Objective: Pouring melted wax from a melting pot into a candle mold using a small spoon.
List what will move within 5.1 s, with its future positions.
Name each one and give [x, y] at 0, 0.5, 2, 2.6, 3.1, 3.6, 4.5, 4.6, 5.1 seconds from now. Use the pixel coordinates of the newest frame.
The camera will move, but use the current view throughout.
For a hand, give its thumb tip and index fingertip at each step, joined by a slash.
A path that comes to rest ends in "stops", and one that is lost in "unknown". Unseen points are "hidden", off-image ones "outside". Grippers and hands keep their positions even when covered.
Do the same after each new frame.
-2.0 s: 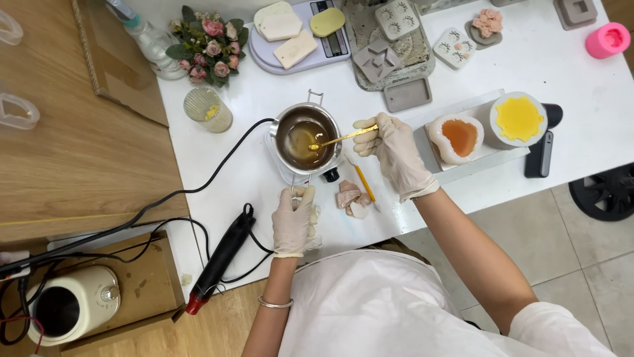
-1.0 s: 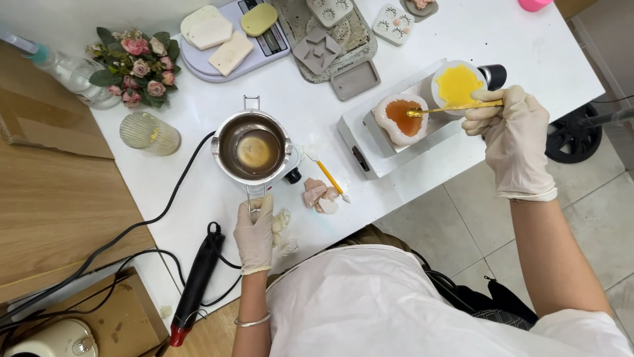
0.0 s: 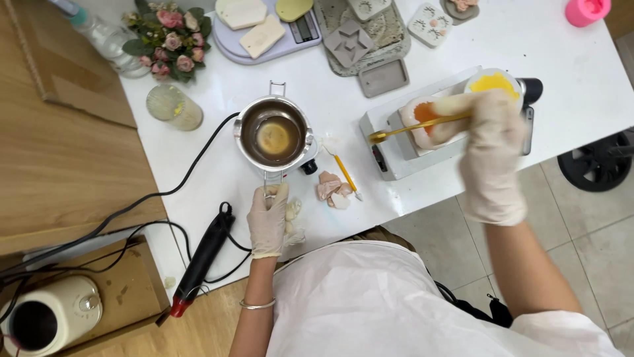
small gold spoon: [419, 126] [308, 132] [457, 112] [474, 121] [474, 113] [473, 111] [470, 113] [469, 112] [483, 117]
left hand: [286, 186]/[283, 194] [288, 184]/[285, 192] [279, 187]/[266, 182] [456, 93]/[433, 96] [447, 107]/[426, 104] [435, 93]/[426, 93] [378, 136]/[359, 143] [364, 167]/[351, 168] [314, 199]/[306, 180]
right hand: [493, 88]/[447, 110] [332, 105]/[318, 120] [518, 101]/[489, 103] [541, 111]/[506, 115] [541, 101]/[507, 105] [538, 98]/[507, 103] [536, 94]/[501, 104] [545, 89]/[504, 102] [573, 111]/[519, 122]

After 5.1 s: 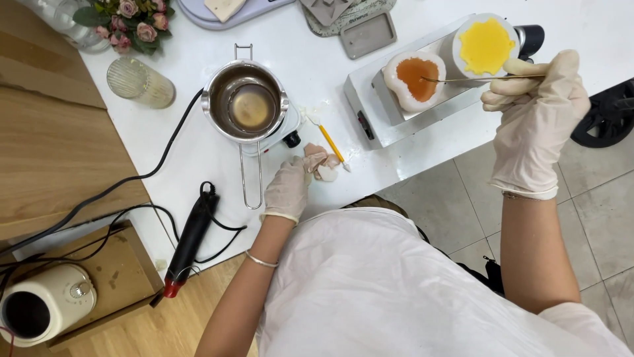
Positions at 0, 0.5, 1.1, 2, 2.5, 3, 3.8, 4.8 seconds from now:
small gold spoon: [475, 79] [488, 81] [478, 79] [355, 95] [290, 102] [293, 107] [316, 90] [467, 69]
left hand: [305, 178]/[295, 159] [282, 203]/[282, 188] [272, 196]/[267, 192] [243, 180]/[267, 181] [277, 159]/[297, 157] [281, 157]/[287, 168] [275, 156]/[287, 165] [272, 158]/[280, 164]
right hand: [576, 65]/[515, 82] [577, 84]/[518, 89] [570, 64]/[509, 78] [416, 76]/[389, 86] [318, 72]/[305, 88] [317, 73]/[307, 90] [364, 55]/[336, 73] [541, 48]/[503, 59]

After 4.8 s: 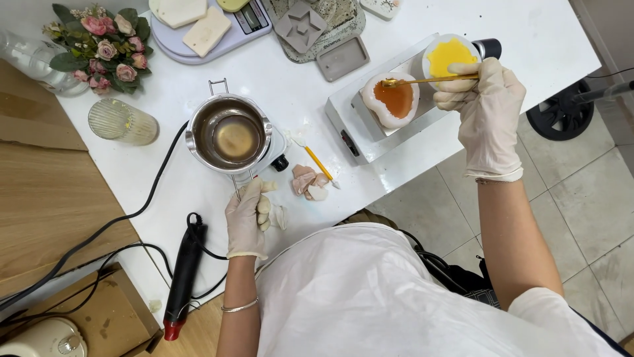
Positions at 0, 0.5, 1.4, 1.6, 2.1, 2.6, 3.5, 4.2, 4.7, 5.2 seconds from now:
small gold spoon: [431, 80] [433, 81] [279, 131] [274, 135] [276, 135] [335, 110] [430, 90] [434, 100] [278, 131] [278, 136]
steel melting pot with wire handle: [229, 134] [227, 133] [233, 130] [238, 129] [234, 128] [230, 132] [230, 133] [232, 130] [243, 128] [244, 127]
right hand: [493, 57]/[462, 69] [514, 59]/[475, 73] [312, 109]/[295, 119] [303, 109]/[288, 120] [313, 105]/[294, 120] [388, 85]/[357, 97] [495, 78]/[463, 83] [511, 86]/[454, 95] [306, 107]/[290, 119] [313, 105]/[295, 121]

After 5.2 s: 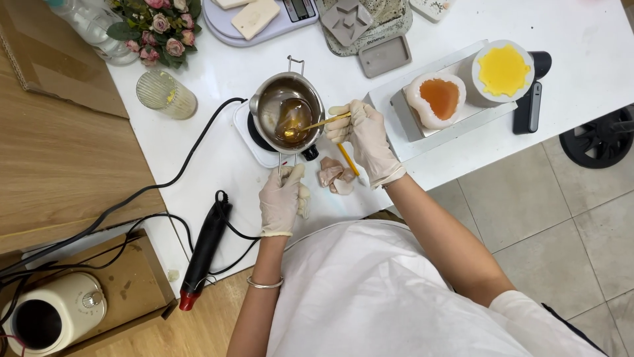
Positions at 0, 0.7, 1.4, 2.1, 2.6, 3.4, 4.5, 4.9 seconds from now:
small gold spoon: [317, 125] [375, 95] [476, 98] [492, 97] [494, 102] [313, 122] [414, 88] [487, 93]
steel melting pot with wire handle: [287, 112] [274, 114] [273, 114] [274, 115] [274, 114] [281, 111] [278, 115] [274, 113]
right hand: [356, 99]/[335, 113] [434, 72]/[401, 85] [539, 94]/[512, 95] [563, 97]/[528, 100] [592, 111]/[529, 104] [343, 98]/[326, 114] [487, 71]/[440, 84] [562, 85]/[518, 93]

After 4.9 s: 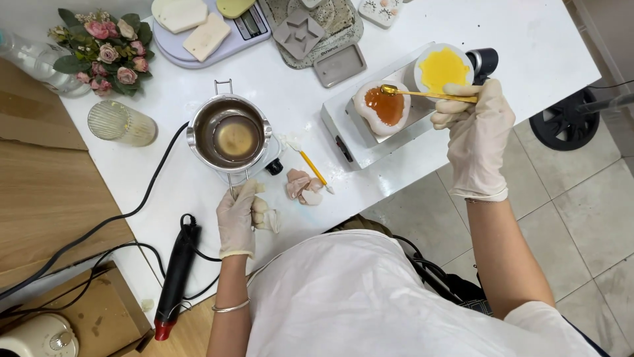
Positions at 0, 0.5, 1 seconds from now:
small gold spoon: [428, 95] [424, 93] [411, 90]
right hand: [494, 82]/[456, 92] [490, 76]/[448, 88] [465, 72]/[444, 78]

